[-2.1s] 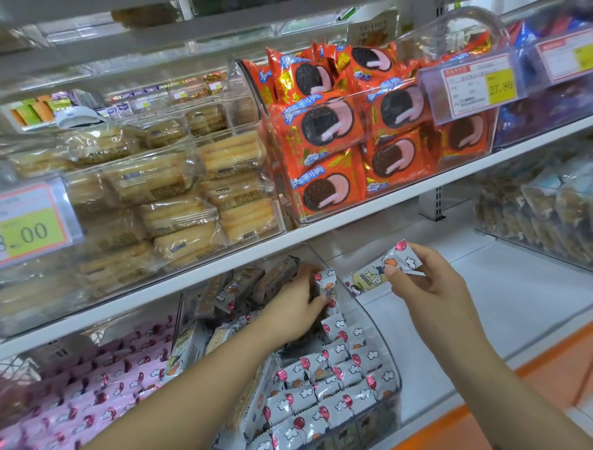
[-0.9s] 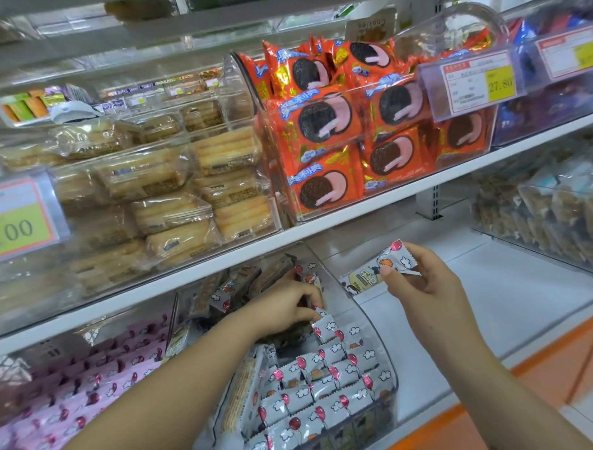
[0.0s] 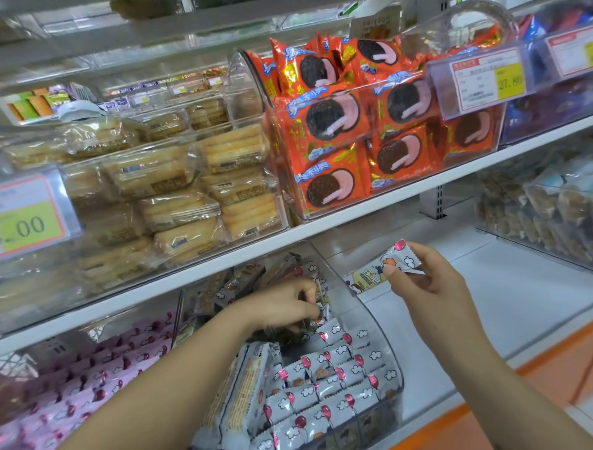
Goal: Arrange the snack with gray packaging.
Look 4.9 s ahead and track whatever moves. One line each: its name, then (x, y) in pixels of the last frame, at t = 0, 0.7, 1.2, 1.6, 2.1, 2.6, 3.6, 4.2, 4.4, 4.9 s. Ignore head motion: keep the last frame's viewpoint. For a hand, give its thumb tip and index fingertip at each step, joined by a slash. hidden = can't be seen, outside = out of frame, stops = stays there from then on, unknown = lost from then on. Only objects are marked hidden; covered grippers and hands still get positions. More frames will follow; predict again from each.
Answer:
gray snack packet: (382, 266) (376, 265) (374, 272) (376, 271) (375, 271) (298, 298) (217, 324) (213, 323) (208, 321) (203, 324)
gray snack packet: hidden hidden hidden hidden hidden hidden hidden hidden (284, 334) (262, 351)
left hand: (318, 311)/(310, 307) (322, 319)/(310, 315) (333, 309)/(341, 288) (335, 311)/(319, 273) (348, 326)/(325, 293) (285, 319)/(284, 275) (205, 337)/(195, 300) (201, 336)/(195, 301) (196, 333)/(188, 297) (200, 336)/(189, 307)
right hand: (386, 261)/(389, 243) (378, 263)/(378, 236) (373, 269)/(380, 255) (376, 268)/(383, 253) (375, 268)/(379, 250) (308, 300)/(301, 267) (222, 370)/(267, 359) (245, 343)/(257, 329) (279, 344)/(263, 326) (276, 363)/(241, 331)

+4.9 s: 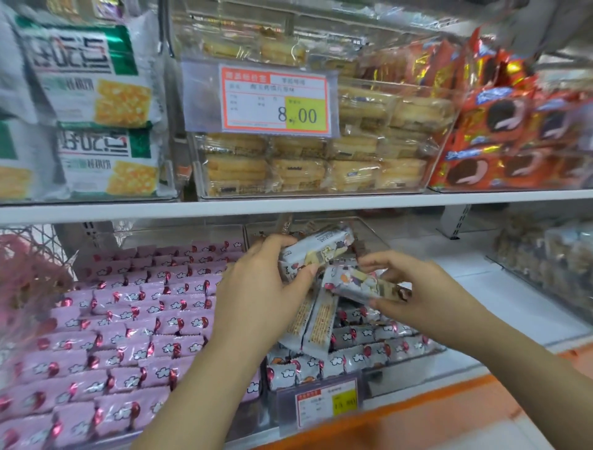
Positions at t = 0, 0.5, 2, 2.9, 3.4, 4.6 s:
gray snack packet: (316, 251) (359, 263) (480, 301) (465, 296) (461, 288) (385, 284)
gray snack packet: (363, 287) (422, 284) (466, 296) (453, 291) (448, 284) (381, 275)
gray snack packet: (298, 320) hidden (311, 315) (325, 299) (330, 276) hidden
left hand: (315, 259)/(301, 234) (349, 280)/(339, 273) (347, 364)/(346, 301) (328, 292)/(340, 287) (338, 276)/(341, 249) (374, 272)/(370, 261)
right hand: (364, 301)/(357, 264) (424, 297)/(414, 268) (461, 303)/(462, 271) (454, 293)/(456, 267) (443, 296)/(457, 255) (378, 293)/(365, 248)

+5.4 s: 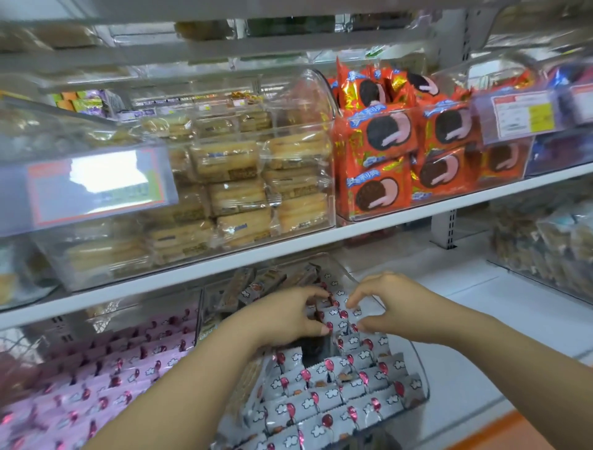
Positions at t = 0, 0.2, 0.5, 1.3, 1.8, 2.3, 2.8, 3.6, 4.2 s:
gray snack packet: (246, 388) (246, 388) (246, 388) (246, 388) (246, 388) hidden hidden hidden (247, 347)
gray snack packet: hidden hidden hidden (273, 326) (295, 334) (308, 320) (291, 371) (286, 365) (285, 319)
gray snack packet: hidden hidden hidden (205, 354) (227, 331) (248, 354) (259, 365) (269, 364) (279, 312)
left hand: (332, 327)/(334, 287) (291, 326)/(299, 288) (237, 345)/(251, 329) (221, 363)/(212, 343) (219, 338)/(229, 320) (243, 325)/(241, 316) (266, 330)/(256, 282) (272, 311)/(270, 274) (248, 368)/(251, 324)
right hand: (349, 322)/(340, 306) (330, 325)/(319, 312) (271, 369)/(239, 337) (271, 333)/(266, 305) (303, 335)/(298, 299) (302, 324)/(295, 295) (292, 368)/(273, 330) (283, 352)/(284, 319) (271, 330)/(271, 280)

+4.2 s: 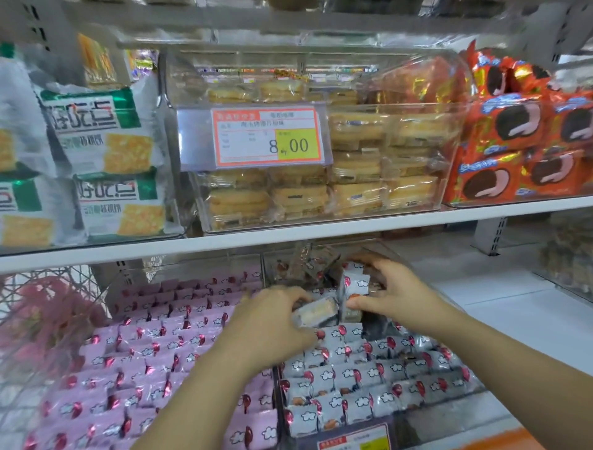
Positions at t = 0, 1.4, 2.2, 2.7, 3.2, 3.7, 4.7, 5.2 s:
gray snack packet: (315, 313) (299, 297) (301, 299) (302, 290) (312, 291) (326, 303) (363, 336) (384, 316)
gray snack packet: hidden hidden hidden (357, 264) (411, 276) (409, 299) (435, 327) (393, 306)
left hand: (319, 331)/(320, 293) (300, 306)/(297, 274) (304, 305)/(301, 277) (303, 294)/(298, 268) (314, 295)/(309, 271) (321, 307)/(329, 289) (344, 328)/(356, 285) (342, 309)/(354, 308)
right hand: (340, 301)/(340, 256) (349, 278)/(347, 255) (325, 289)/(338, 259) (353, 263)/(356, 266) (405, 282)/(406, 265) (429, 290)/(422, 288) (429, 292)/(419, 293) (425, 295)/(402, 287)

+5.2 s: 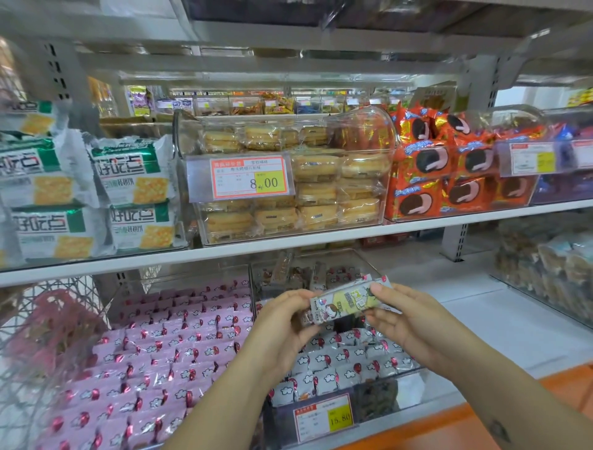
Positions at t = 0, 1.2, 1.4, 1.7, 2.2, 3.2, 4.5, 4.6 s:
gray snack packet: (343, 306) (352, 293) (349, 296) (352, 296) (354, 297) (355, 303) (351, 306) (352, 311)
gray snack packet: (350, 299) (360, 296) (357, 299) (360, 299) (362, 300) (362, 306) (355, 312) (354, 318)
gray snack packet: hidden hidden hidden hidden hidden (338, 287) (342, 296) (347, 298)
left hand: (312, 303)/(320, 301) (319, 288)/(324, 273) (329, 292)/(337, 272) (325, 292)/(324, 280) (314, 267)/(321, 268) (342, 275)/(344, 267) (330, 288)/(341, 282) (333, 293)/(344, 283)
right hand: (371, 288)/(359, 285) (353, 302)/(350, 257) (350, 307)/(341, 263) (354, 306)/(345, 262) (358, 311)/(346, 266) (355, 319)/(342, 273) (366, 310)/(339, 280) (369, 301)/(344, 282)

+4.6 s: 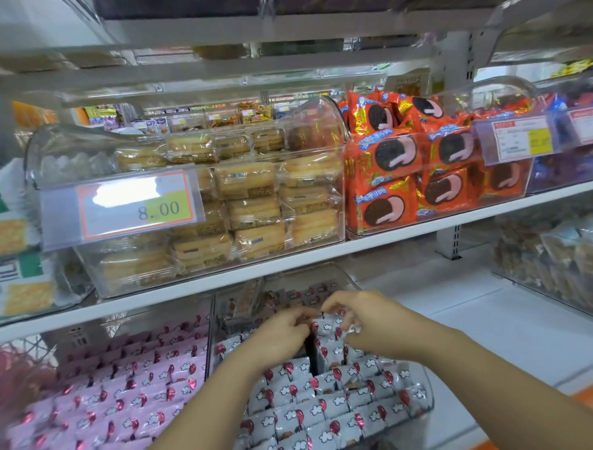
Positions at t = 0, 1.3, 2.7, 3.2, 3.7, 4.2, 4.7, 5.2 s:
gray snack packet: hidden (289, 313) (308, 336) (311, 343) (312, 348) (318, 362) hidden hidden
left hand: (308, 323)/(322, 307) (272, 317)/(280, 299) (305, 318)/(299, 296) (312, 324)/(308, 305) (315, 333)/(311, 316) (315, 356)/(317, 365) (259, 330)/(259, 301) (244, 326)/(251, 308)
right hand: (348, 330)/(317, 310) (316, 323)/(309, 281) (343, 341)/(333, 359) (335, 319)/(332, 329) (331, 333)/(330, 340) (335, 342)/(336, 355) (305, 330)/(296, 319) (313, 336)/(305, 339)

